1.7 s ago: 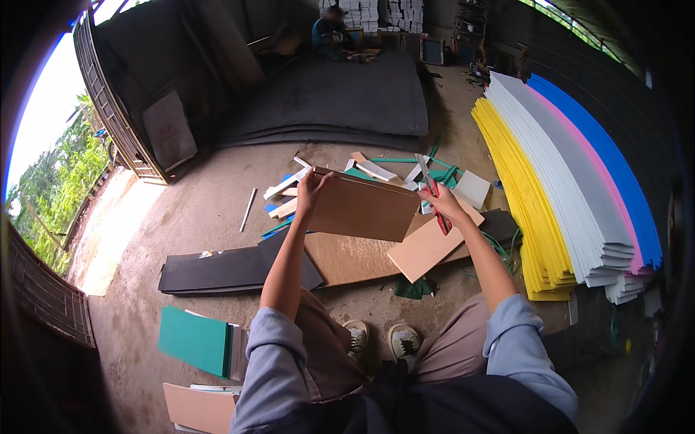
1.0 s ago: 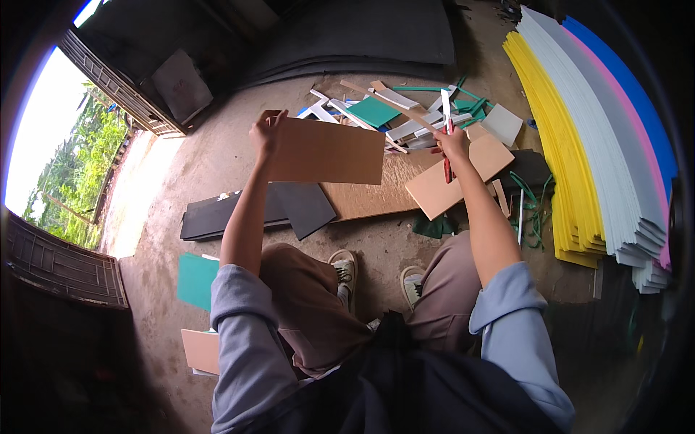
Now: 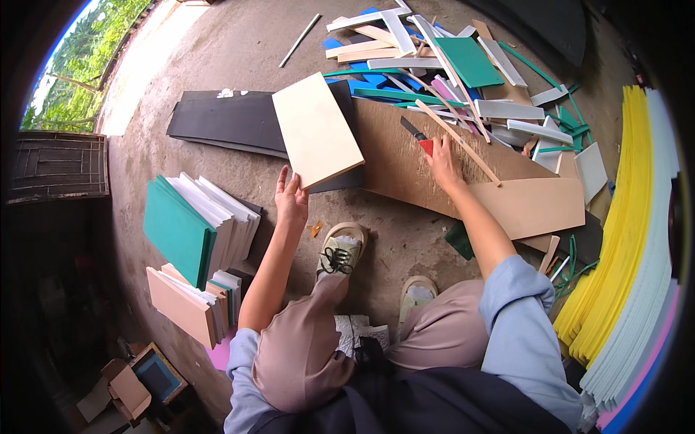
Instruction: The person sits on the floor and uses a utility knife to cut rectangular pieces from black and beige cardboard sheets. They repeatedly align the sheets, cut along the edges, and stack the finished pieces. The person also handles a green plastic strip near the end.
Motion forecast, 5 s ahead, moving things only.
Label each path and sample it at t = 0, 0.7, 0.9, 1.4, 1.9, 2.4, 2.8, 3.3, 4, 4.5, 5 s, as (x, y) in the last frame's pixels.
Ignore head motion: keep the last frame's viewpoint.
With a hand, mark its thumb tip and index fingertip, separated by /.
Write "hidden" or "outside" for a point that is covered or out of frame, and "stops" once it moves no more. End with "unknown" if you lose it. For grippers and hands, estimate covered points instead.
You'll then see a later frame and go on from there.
beige rectangular sheet: (317, 130) (184, 138) (133, 267) (177, 316) (173, 305) stops
long beige sheet: (523, 208) (523, 208) (523, 208) (523, 208) (523, 208) (523, 208) (523, 208) (523, 207) (456, 192) (449, 191) (505, 183)
red utility knife: (425, 142) (418, 146) (418, 146) (418, 146) (418, 146) (418, 146) (429, 145) (540, 237) (521, 213) (462, 174) (512, 145)
thin beige strip: (458, 141) (458, 141) (458, 141) (458, 141) (458, 141) (458, 141) (458, 141) (458, 141) (458, 141) (442, 141) (504, 122)
left hand: (290, 174)/(283, 167) (207, 215)/(202, 213) (171, 312)/(163, 312) (207, 333)/(193, 339) (189, 294)/(167, 287) (364, 186)/(365, 173) (343, 166)/(345, 155) (464, 245)/(489, 233) (379, 183)/(407, 176) (395, 205)/(401, 170) (390, 189)/(391, 159)
right hand: (425, 155)/(433, 140) (250, 168)/(256, 130) (179, 264)/(174, 236) (199, 301)/(182, 282) (195, 276)/(189, 270) (482, 189)/(482, 182) (438, 167)/(443, 149) (533, 250)/(528, 246) (510, 221)/(508, 217) (459, 188)/(470, 181) (503, 152)/(511, 154)

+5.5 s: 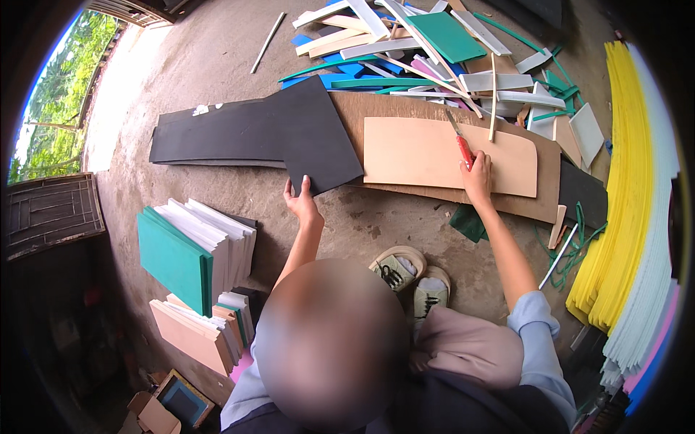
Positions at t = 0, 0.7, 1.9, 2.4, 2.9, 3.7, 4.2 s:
black rectangular template sheet: (315, 137) (435, 161) (422, 159) (422, 159) (421, 159) (420, 159) (419, 150)
red utility knife: (464, 146) (525, 173) (518, 179) stops
left hand: (307, 177)/(290, 177) (379, 112)/(378, 116) (365, 176)/(360, 156) (361, 174)/(359, 153) (358, 173)/(356, 153) (369, 192)/(371, 162) (356, 147)/(347, 141)
right hand: (464, 163)/(476, 155) (519, 184)/(533, 182) (480, 176)/(490, 163) stops

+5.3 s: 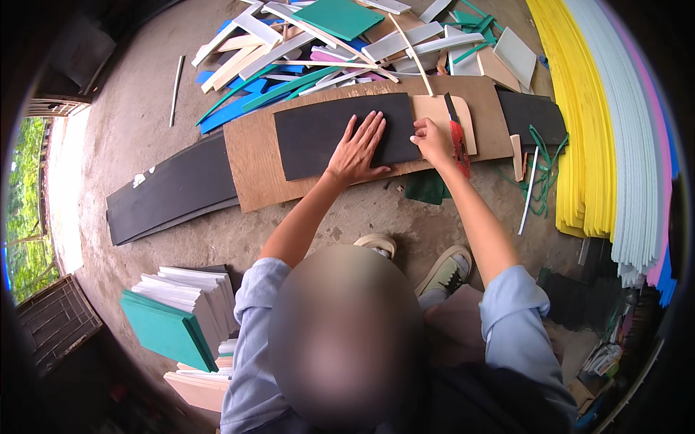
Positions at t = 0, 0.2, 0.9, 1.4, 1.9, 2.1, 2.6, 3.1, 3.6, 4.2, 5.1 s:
black rectangular template sheet: (345, 136) (345, 136) (345, 136) (345, 136) (345, 136) (345, 136) (345, 136) (345, 136) (345, 136) (345, 136) (244, 100)
red utility knife: (457, 136) (457, 136) (460, 122) (428, 117) (424, 123) (424, 135) (426, 189) (434, 108) (422, 112) (432, 181) (435, 115)
right hand: (413, 138)/(418, 125) (411, 138)/(416, 127) (450, 135)/(462, 123) (416, 117)/(420, 119) (410, 112)/(414, 114) (414, 134)/(419, 135) (415, 196)/(420, 194) (422, 122)/(428, 122) (411, 122)/(415, 126) (421, 186)/(425, 190) (429, 124)/(432, 124)

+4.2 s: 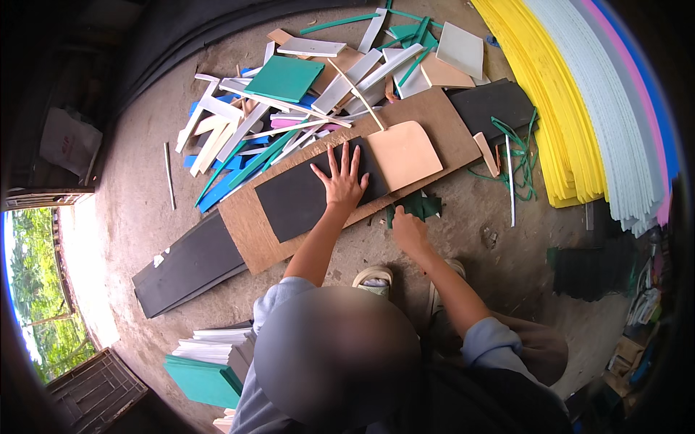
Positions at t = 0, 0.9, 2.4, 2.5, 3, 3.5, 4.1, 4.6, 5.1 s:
long beige sheet: (401, 155) (401, 155) (334, 197) (332, 197) (335, 199) (334, 204) (323, 207) (363, 187) (386, 204)
black rectangular template sheet: (320, 190) (225, 187) stops
red utility knife: (400, 215) (388, 157) (395, 162) (395, 162) (402, 172) (397, 188) (396, 189) (466, 118) (485, 155)
left hand: (367, 176)/(358, 149) (270, 187)/(266, 173) (374, 167)/(370, 155) (374, 167)/(370, 155) (376, 169)/(373, 158) (375, 173)/(376, 161) (373, 169)/(371, 158) (349, 149)/(339, 129) (315, 123)/(269, 122)
right hand: (397, 219)/(403, 220) (388, 160)/(392, 158) (399, 173)/(403, 166) (399, 173)/(404, 166) (400, 175)/(403, 172) (390, 182)/(393, 175) (393, 190)/(396, 184) (437, 93)/(444, 98) (446, 146)/(467, 142)

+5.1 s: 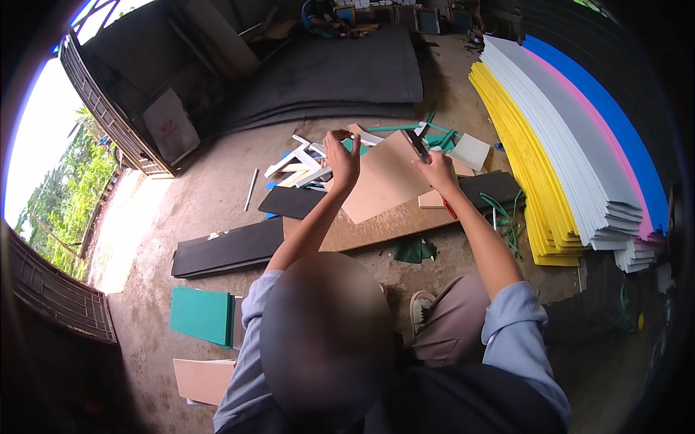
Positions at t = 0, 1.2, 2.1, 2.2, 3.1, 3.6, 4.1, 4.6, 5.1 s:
long beige sheet: (380, 178) (335, 228) (349, 219) stops
black rectangular template sheet: (291, 203) (291, 203) (301, 210) (304, 213) (329, 226) stops
red utility knife: (430, 168) (378, 217) (382, 211) (379, 209) (389, 214) stops
left hand: (360, 143)/(345, 140) (323, 245)/(320, 240) (301, 239)/(287, 231) (303, 246)/(290, 237) (321, 260)/(310, 246) (322, 268)/(313, 248) (325, 269)/(314, 249) (326, 270)/(314, 251) (341, 260)/(327, 232)
right hand: (412, 164)/(425, 167) (371, 215)/(375, 214) (386, 218)/(387, 204) (381, 218)/(380, 204) (357, 230)/(359, 225) stops

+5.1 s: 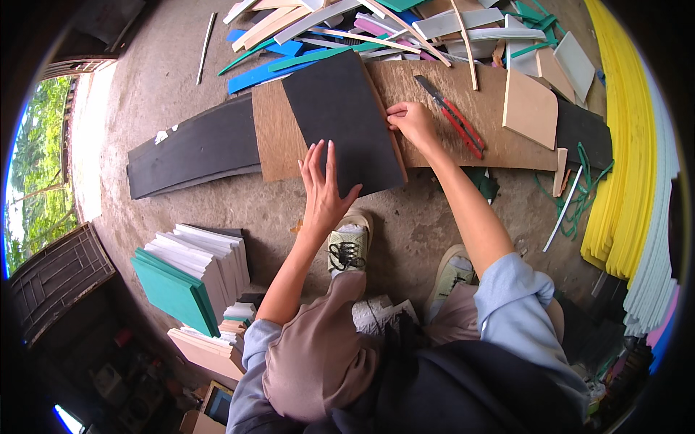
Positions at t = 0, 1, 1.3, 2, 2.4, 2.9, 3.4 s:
red utility knife: (452, 116) (452, 116) (452, 116) (444, 105) (381, 91) (384, 110) (426, 193)
left hand: (355, 188)/(331, 144) (381, 197)/(401, 161) (384, 187)/(390, 143) (369, 153)/(342, 83) (371, 153)/(346, 83) (374, 151)/(348, 82) (369, 147)/(343, 79)
right hand: (389, 118)/(387, 113) (387, 118)/(385, 113) (389, 117)/(386, 112) (446, 114)/(450, 98) (374, 78)/(384, 77) (377, 103)/(386, 101) (422, 185)/(427, 181)

